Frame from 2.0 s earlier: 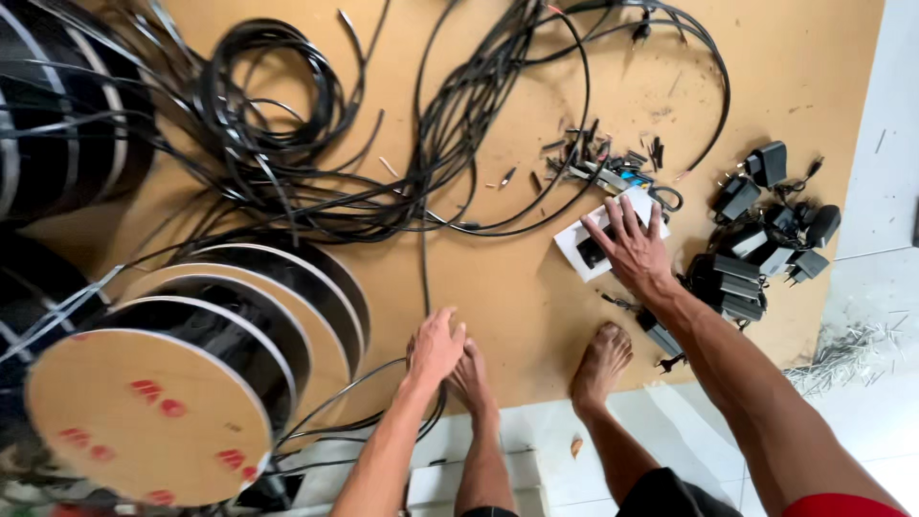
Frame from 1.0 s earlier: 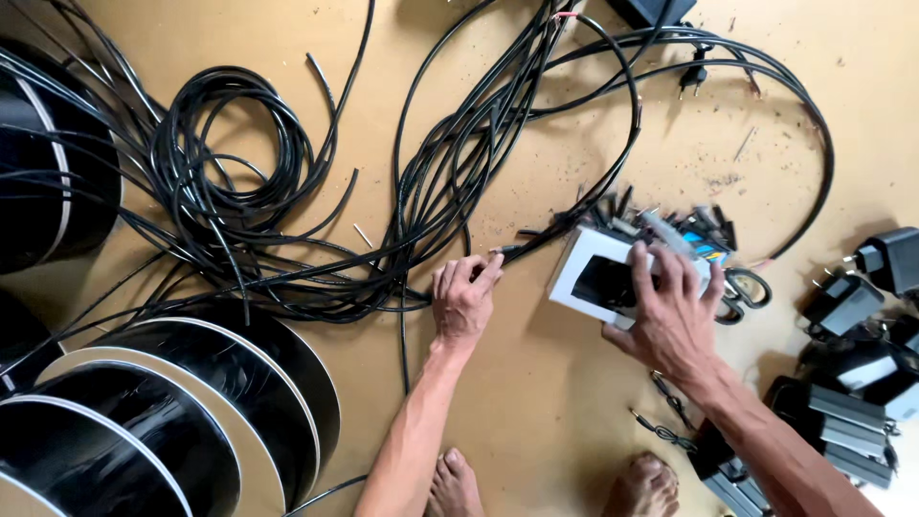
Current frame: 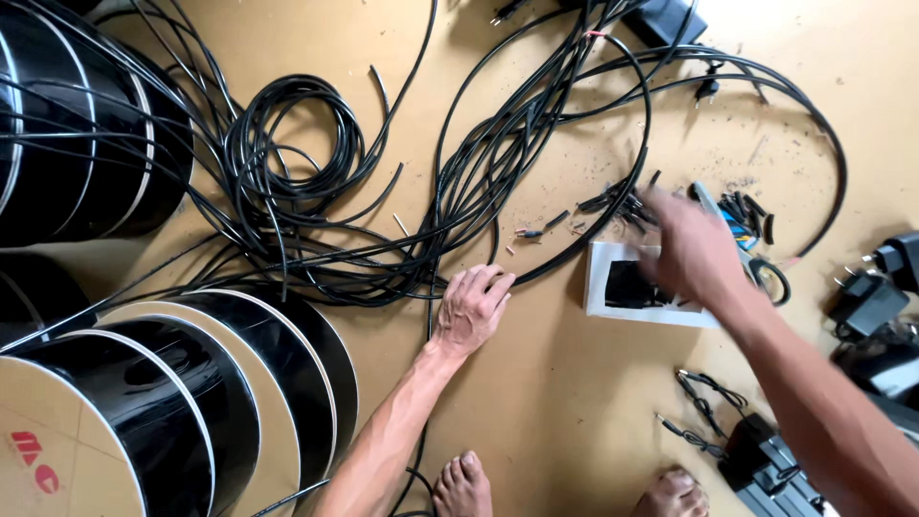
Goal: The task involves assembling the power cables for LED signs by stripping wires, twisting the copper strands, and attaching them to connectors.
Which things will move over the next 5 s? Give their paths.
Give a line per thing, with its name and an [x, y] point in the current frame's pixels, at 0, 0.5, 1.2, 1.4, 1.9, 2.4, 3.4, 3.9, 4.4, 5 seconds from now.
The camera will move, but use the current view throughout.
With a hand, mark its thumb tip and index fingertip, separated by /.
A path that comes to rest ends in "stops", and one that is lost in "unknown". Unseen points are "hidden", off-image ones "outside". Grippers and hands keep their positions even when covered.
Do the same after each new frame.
black cable with stripped end: [626, 194] [653, 202] [519, 299] [509, 307] [521, 318] [491, 310] [517, 314] [529, 325] [585, 334] [587, 356]
black cable with stripped end: [567, 251] [604, 261] [552, 357] [538, 367] [543, 374] [508, 361] [513, 365] [541, 375] [578, 398] [584, 356]
slim black power adapter: [761, 448] [761, 448] [761, 448] [761, 448] [761, 448] [761, 448] [778, 397] [750, 357] [682, 355] [682, 355]
left hand: [506, 292]/[513, 276] [563, 319]/[551, 274] [551, 365]/[555, 361] [555, 379]/[555, 375] [544, 386]/[553, 376] [521, 369]/[524, 360] [546, 371]/[546, 371] [554, 385]/[553, 376] [601, 411]/[607, 386] [492, 336]/[490, 309]
right hand: [622, 249]/[642, 194] [634, 186]/[649, 168] [573, 343]/[589, 338] [562, 363]/[568, 362] [561, 364]/[558, 360] [577, 347]/[573, 334] [740, 398]/[757, 384] [759, 366]/[772, 350] [593, 404]/[572, 353] [635, 356]/[616, 353]

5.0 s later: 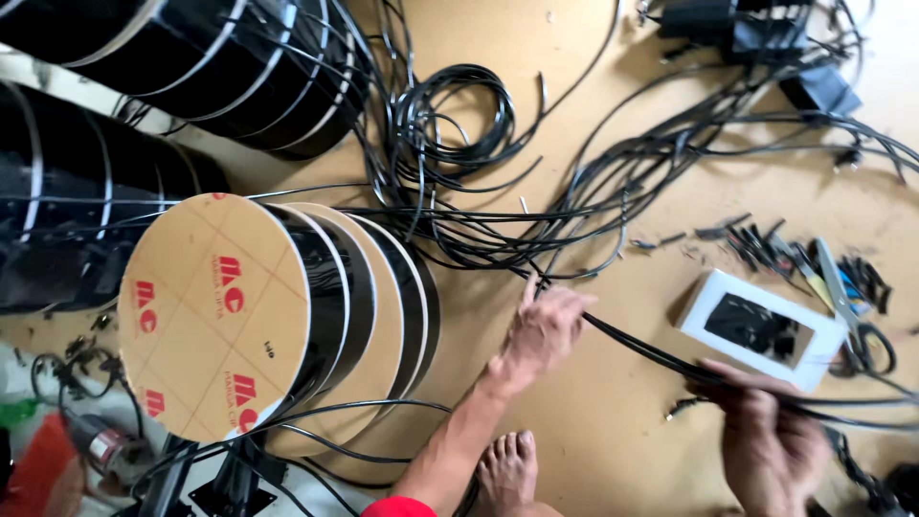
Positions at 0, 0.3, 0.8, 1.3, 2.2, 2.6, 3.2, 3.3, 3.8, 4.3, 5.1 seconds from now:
black cable with stripped end: [689, 369] [693, 332] [728, 345] [673, 385] [654, 351] [629, 330] [643, 336] [643, 329] [613, 319] [742, 332] [748, 330]
black cable with stripped end: [682, 371] [686, 333] [721, 346] [632, 383] [626, 365] [601, 338] [595, 337] [601, 334] [629, 348] [615, 382] [608, 378]
left hand: [587, 322]/[595, 297] [558, 273]/[565, 266] [543, 283]/[556, 276] [661, 408]/[679, 381] [632, 396]/[646, 389] [605, 367]/[624, 346] [599, 367]/[615, 356] [596, 360]/[618, 349] [618, 365]/[628, 350] [633, 388]/[639, 377] [628, 382]/[639, 386]
right hand: [748, 383]/[723, 377] [849, 389]/[817, 362] [527, 429]/[520, 447] [610, 433]/[602, 446] [611, 419]/[609, 426] [760, 348]/[745, 329] [761, 322]/[752, 323] [765, 325]/[761, 320] [693, 372]/[694, 346] [655, 383]/[646, 375] [697, 419]/[675, 364]

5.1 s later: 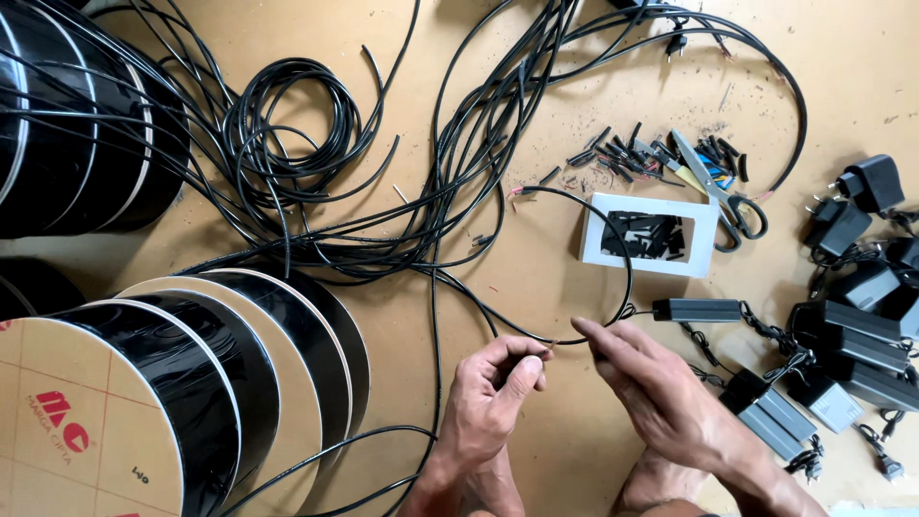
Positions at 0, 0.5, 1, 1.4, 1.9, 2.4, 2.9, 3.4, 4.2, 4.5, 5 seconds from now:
black cable with stripped end: [517, 363] [527, 367] [534, 377] [520, 357] [529, 375] [531, 381] [533, 383] [540, 388] [554, 385] [556, 379] [549, 347]
small black connector sleeve: hidden [589, 363] [585, 367] [593, 342] [584, 353] [586, 360] [584, 363] [582, 371] [573, 379] [568, 377] [608, 327]
left hand: [535, 362]/[549, 358] [568, 377]/[566, 339] [575, 378]/[574, 355] [526, 359]/[550, 334] [551, 367]/[568, 379] [558, 375]/[569, 386] [557, 377]/[569, 377] [562, 387]/[568, 394] [566, 412]/[576, 344] [579, 426]/[553, 299] [567, 358]/[563, 344]
right hand: [611, 368]/[577, 320] [594, 369]/[587, 338] [576, 391]/[566, 346] [594, 353]/[587, 327] [593, 357]/[578, 341] [588, 372]/[578, 349] [583, 374]/[575, 351] [603, 372]/[579, 352] [609, 389]/[581, 359] [592, 384]/[563, 362] [622, 325]/[594, 309]

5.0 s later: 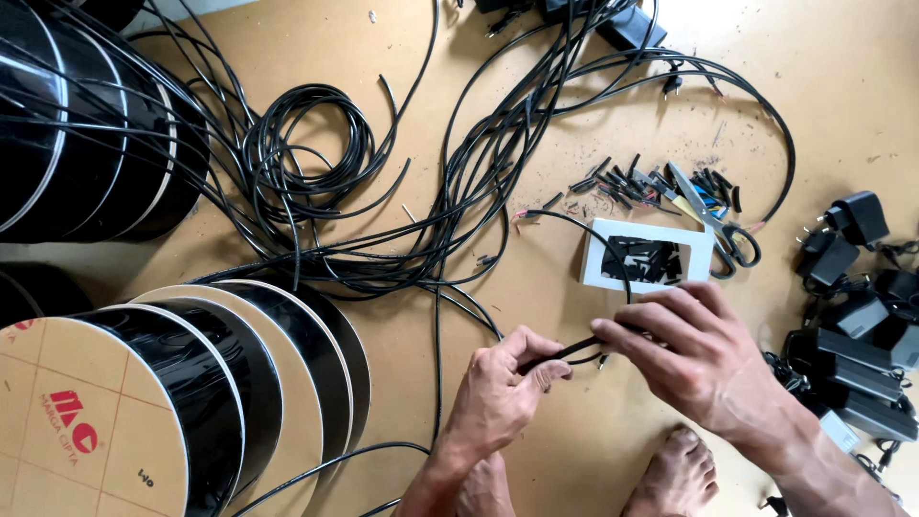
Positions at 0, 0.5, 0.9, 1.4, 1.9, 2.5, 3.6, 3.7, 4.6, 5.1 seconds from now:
black cable with stripped end: [623, 276] [627, 277] [631, 277] [628, 261] [584, 342] [560, 286] [569, 303] [574, 303] [585, 330] [583, 327]
black cable with stripped end: [553, 358] [560, 366] [555, 367] [505, 304] [516, 268] [531, 271] [547, 271] [550, 270] [570, 293] [567, 295]
small black connector sleeve: [609, 339] [591, 356] [577, 361] [507, 332] hidden hidden hidden hidden hidden hidden
left hand: [570, 369]/[565, 356] [586, 369]/[563, 311] [579, 373]/[557, 309] [537, 333]/[519, 349] [538, 272]/[548, 258] [564, 297]/[574, 260] [589, 302]/[593, 293] [592, 302]/[596, 292] [608, 334]/[614, 333] [604, 335]/[611, 332]
right hand: [622, 337]/[596, 322] [618, 353]/[595, 334] [613, 351]/[585, 336] [614, 281]/[630, 256] [589, 362]/[585, 348] [643, 277]/[642, 272] [659, 280]/[657, 272] [655, 288]/[654, 279] [662, 306]/[633, 298] [646, 316]/[627, 315]

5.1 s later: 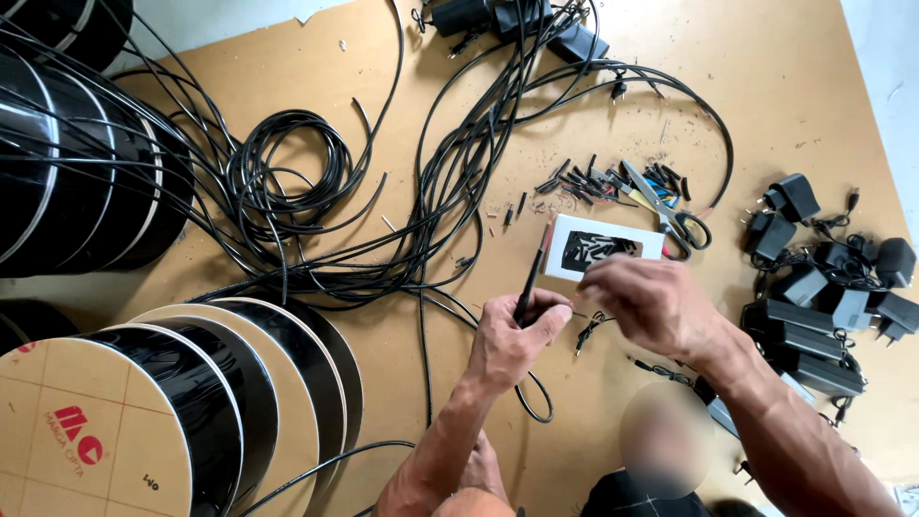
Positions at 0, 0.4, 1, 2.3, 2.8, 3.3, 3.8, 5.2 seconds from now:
black cable with stripped end: [546, 309] [546, 307] [549, 315] [547, 309] [548, 318] [547, 319] [544, 321] [561, 329]
black cable with stripped end: [530, 281] [522, 279] [536, 285] [522, 280] [528, 288] [530, 286] [526, 290] [548, 299]
small black connector sleeve: hidden hidden hidden [601, 303] [603, 309] [602, 311] [599, 313] [593, 321]
left hand: [564, 314]/[571, 311] [563, 309]/[569, 306] [568, 319]/[575, 319] [563, 307]/[568, 306] [572, 316]/[574, 312] [572, 319]/[575, 317] [570, 320]/[574, 319] [576, 331]/[580, 328]
right hand: [596, 292]/[581, 293] [581, 309]/[568, 304] [591, 323]/[582, 304] [599, 311]/[590, 287] [590, 319]/[592, 293] [592, 313]/[593, 298] [595, 320]/[596, 301] [592, 324]/[587, 313]

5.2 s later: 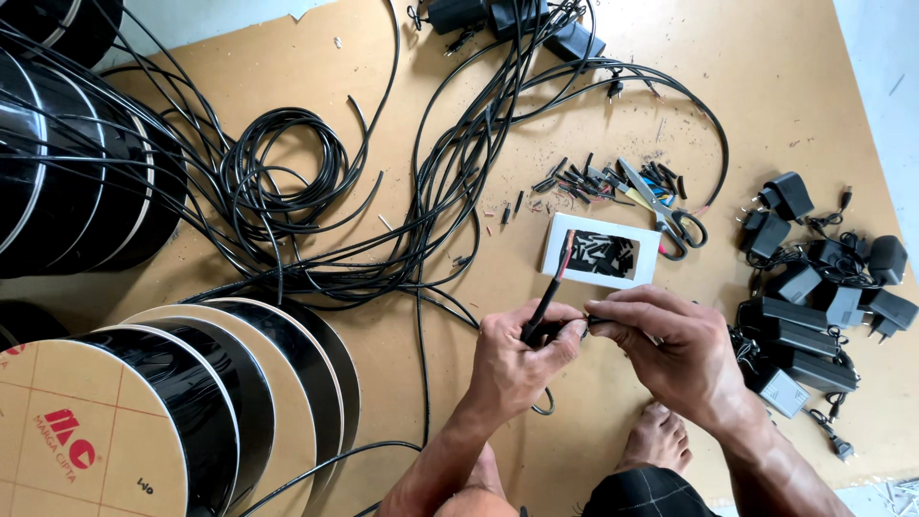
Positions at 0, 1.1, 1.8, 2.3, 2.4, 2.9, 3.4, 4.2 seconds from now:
black cable with stripped end: [560, 329] [568, 340] [567, 344] [562, 348] [568, 345] [570, 346] [562, 351] [564, 319]
black cable with stripped end: [547, 299] [577, 313] [564, 320] [559, 317] [554, 316] [555, 319] [561, 322] [535, 318]
small black connector sleeve: [593, 320] [591, 343] [588, 343] [589, 337] [590, 335] [589, 334] [589, 319] [590, 297]
left hand: [575, 330]/[579, 327] [595, 355]/[578, 331] [592, 369]/[567, 310] [579, 343]/[565, 310] [577, 341]/[563, 311] [581, 348]/[570, 310] [581, 351]/[572, 311] [562, 338]/[568, 322]
right hand: [592, 323]/[587, 312] [604, 348]/[586, 331] [598, 356]/[585, 335] [589, 350]/[570, 334] [599, 345]/[581, 323] [604, 334]/[585, 322] [592, 347]/[564, 333] [593, 305]/[583, 295]

